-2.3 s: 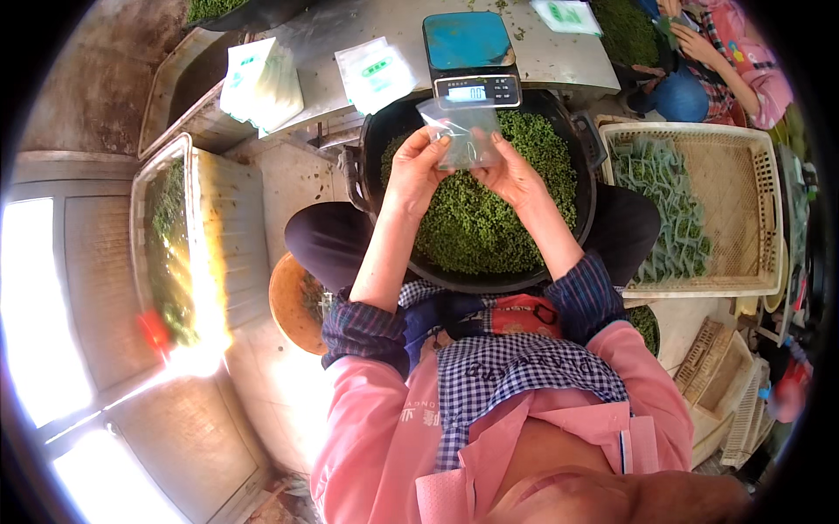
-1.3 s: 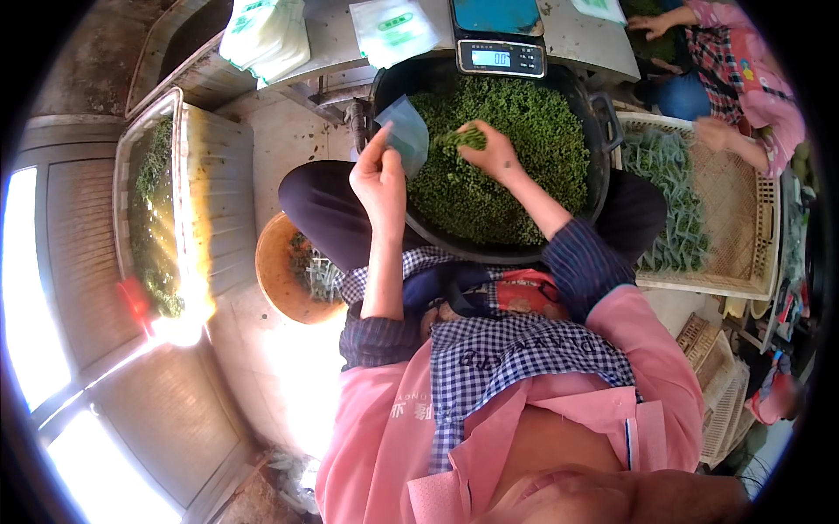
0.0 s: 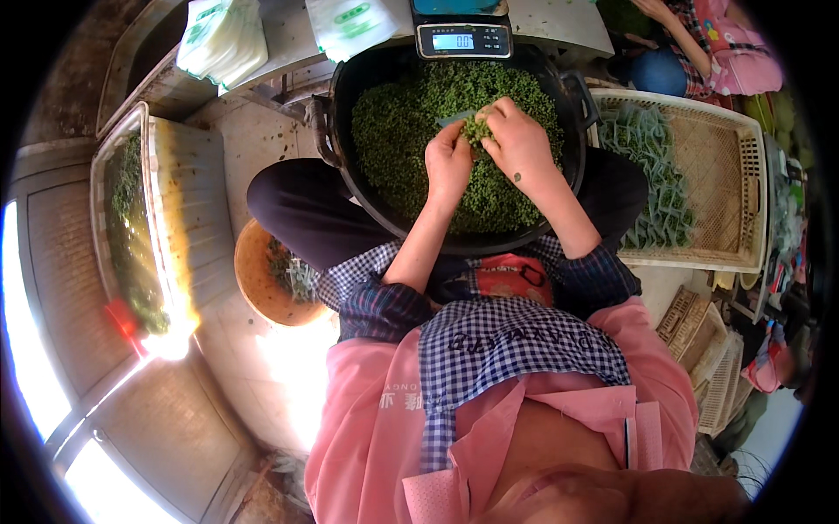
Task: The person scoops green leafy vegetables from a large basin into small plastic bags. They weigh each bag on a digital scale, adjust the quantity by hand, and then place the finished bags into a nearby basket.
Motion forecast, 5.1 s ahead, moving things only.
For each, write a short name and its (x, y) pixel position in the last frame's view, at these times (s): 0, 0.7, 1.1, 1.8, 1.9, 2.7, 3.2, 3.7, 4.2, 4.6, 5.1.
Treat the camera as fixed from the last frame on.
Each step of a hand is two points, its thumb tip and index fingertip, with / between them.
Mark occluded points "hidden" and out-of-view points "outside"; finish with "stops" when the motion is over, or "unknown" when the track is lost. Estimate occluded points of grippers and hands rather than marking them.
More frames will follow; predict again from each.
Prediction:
small clear plastic bag: (459, 126) (456, 114) (471, 119) (492, 29) outside outside stops
handful of green sprigs: (477, 128) (465, 125) (484, 133) (491, 36) (486, 30) outside stops
left hand: (462, 136)/(467, 124) (493, 141)/(505, 122) (469, 120)/(478, 111) (485, 9)/outside (480, 0)/outside (446, 96)/(435, 78) (462, 109)/(455, 93) (457, 36)/(475, 13) (438, 25)/(458, 8) (474, 127)/(475, 116) (467, 118)/(467, 111)
right hand: (481, 139)/(486, 119) (500, 144)/(498, 134) (497, 132)/(487, 126) (510, 128)/(503, 130) (500, 130)/(493, 133) (486, 51)/(483, 52) (478, 25)/(482, 31) (474, 42)/(478, 42) (503, 52)/(512, 61) (494, 119)/(506, 118) (485, 117)/(499, 116)

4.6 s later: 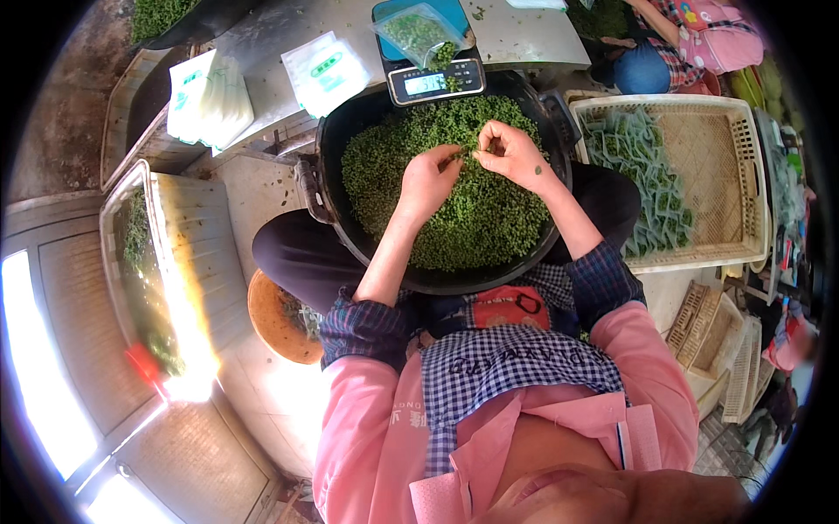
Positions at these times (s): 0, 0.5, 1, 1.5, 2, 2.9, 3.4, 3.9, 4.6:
left hand: (458, 166)/(458, 153) (449, 158)/(449, 150) (447, 186)/(450, 180) (458, 189)/(460, 180) (462, 195)/(463, 186) (468, 205)/(470, 198) (461, 202)/(457, 193) (458, 193)/(458, 185) (459, 168)/(455, 147)
right hand: (475, 156)/(487, 154) (466, 157)/(481, 153) (454, 82)/(458, 72) (434, 38)/(447, 28) (485, 85)/(473, 76) (443, 98)/(435, 74) (458, 79)/(457, 70) (463, 88)/(469, 94) (415, 8)/(424, 6)

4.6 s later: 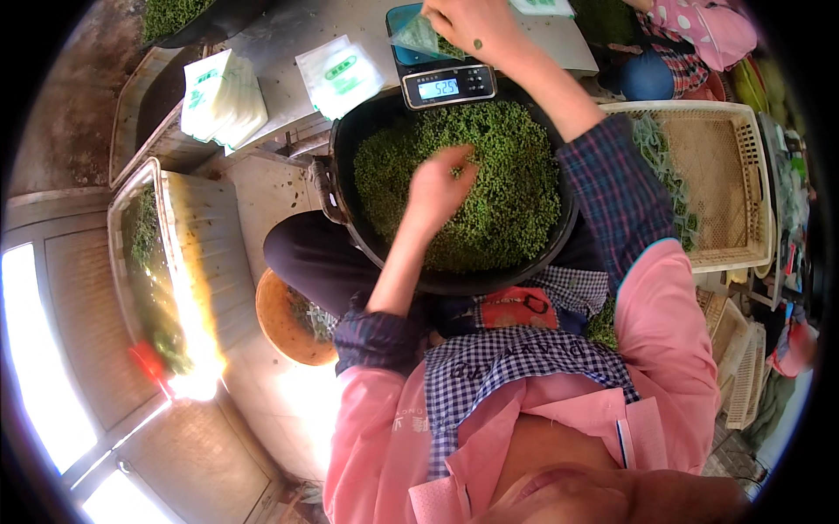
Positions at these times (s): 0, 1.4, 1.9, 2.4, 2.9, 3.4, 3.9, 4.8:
small clear plastic bag: (429, 37) (430, 34) (430, 34) (430, 34) (448, 119) (491, 151) (631, 168) (343, 84)
handful of green sprigs: (439, 42) (429, 33) (429, 33) (429, 33) (449, 123) (488, 154) (622, 171) hidden
left hand: (472, 170)/(468, 149) (460, 177)/(459, 169) (454, 172)/(454, 168) (455, 193)/(451, 177) (451, 139)/(439, 106) (495, 173)/(494, 126) (556, 194)/(563, 140) (352, 104)/(354, 98)
right hand: (433, 12)/(442, 10) (462, 166)/(463, 163) (472, 157)/(472, 156) (480, 88)/(483, 78) (447, 100)/(443, 93) (521, 208)/(527, 179) (655, 178)/(659, 180) (575, 139)/(576, 131)

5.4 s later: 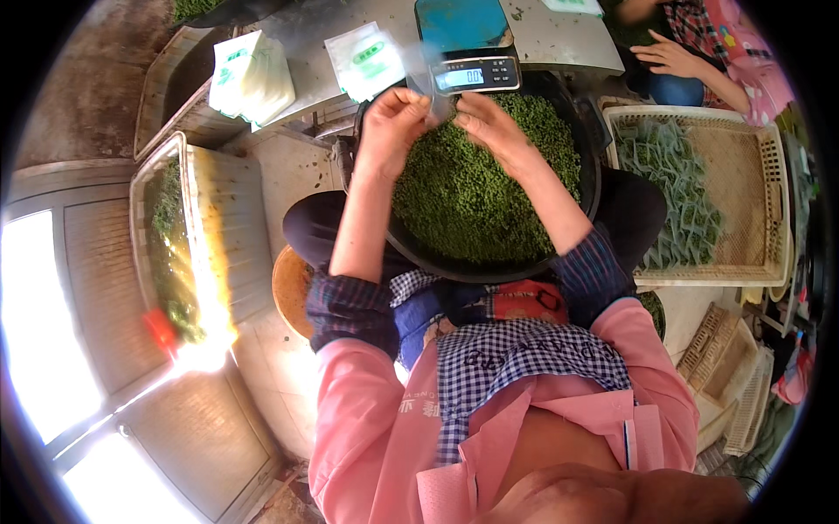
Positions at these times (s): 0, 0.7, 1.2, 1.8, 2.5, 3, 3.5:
small clear plastic bag: (427, 81) (410, 143) (390, 159) (476, 154) (479, 155) (501, 159) (501, 101)
handful of green sprigs: hidden hidden (445, 204) (515, 154) (497, 161) (502, 166) (502, 112)
left hand: (424, 103)/(421, 99) (390, 145)/(389, 128) (378, 167)/(375, 148) (477, 169)/(480, 159) (475, 167)/(483, 158) (487, 158)/(493, 150) (489, 86)/(498, 75)
right hand: (464, 114)/(461, 100) (454, 192)/(469, 167) (453, 219)/(439, 196) (540, 132)/(512, 118) (485, 156)/(487, 139) (508, 163)/(505, 142) (548, 130)/(542, 123)

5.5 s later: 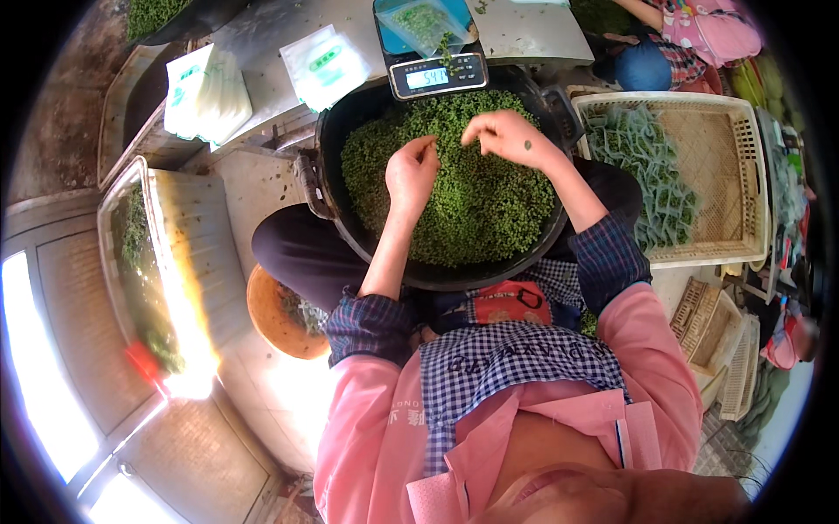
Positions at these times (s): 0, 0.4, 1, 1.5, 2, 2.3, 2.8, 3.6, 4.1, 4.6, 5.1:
left hand: (431, 145)/(432, 139) (434, 145)/(436, 140) (447, 141)/(448, 135) (450, 140)/(432, 114) (456, 143)/(450, 137) (438, 128)/(446, 129) (417, 139)/(425, 141) (451, 159)/(461, 158) (453, 171)/(461, 149) (425, 63)/(436, 40) (427, 71)/(441, 45)
right hand: (481, 137)/(467, 139) (462, 105)/(456, 106) (457, 51)/(463, 53) (485, 92)/(485, 94) (474, 135)/(481, 130) (471, 136)/(480, 130) (483, 106)/(493, 107) (476, 82)/(473, 76) (474, 81)/(470, 72) (455, 61)/(457, 46) (462, 64)/(462, 63)

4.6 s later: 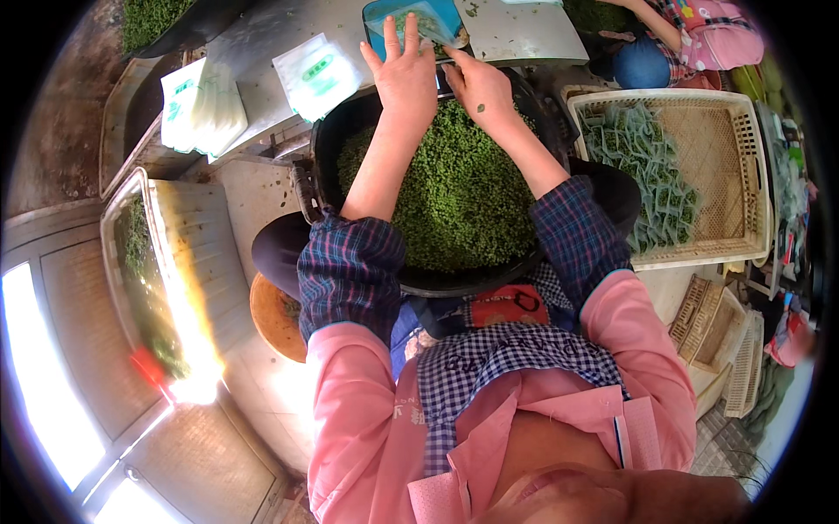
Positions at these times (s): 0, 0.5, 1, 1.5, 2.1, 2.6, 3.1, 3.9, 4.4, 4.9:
small clear plastic bag: (414, 26) (415, 27) (414, 29) (414, 29) (412, 25) (415, 28) (419, 50) (525, 170) (713, 199) hidden
handful of green sprigs: (418, 26) (416, 26) (414, 28) (414, 28) (409, 23) (413, 27) (425, 51) (522, 172) (711, 198) hidden
left hand: (416, 70)/(426, 46) (418, 78)/(431, 51) (414, 128)/(419, 112) (420, 133)/(425, 117) (424, 80)/(438, 49) (427, 81)/(438, 48) (418, 122)/(384, 82) (513, 191)/(514, 143) (538, 186)/(537, 140) (340, 117)/(334, 132)
right hand: (446, 67)/(448, 51) (453, 69)/(454, 68) (458, 96)/(466, 102) (456, 78)/(460, 78) (449, 54)/(453, 53) (464, 99)/(472, 97) (428, 27)/(425, 21) (528, 212)/(541, 188) (709, 215)/(712, 212) (690, 224)/(695, 225)

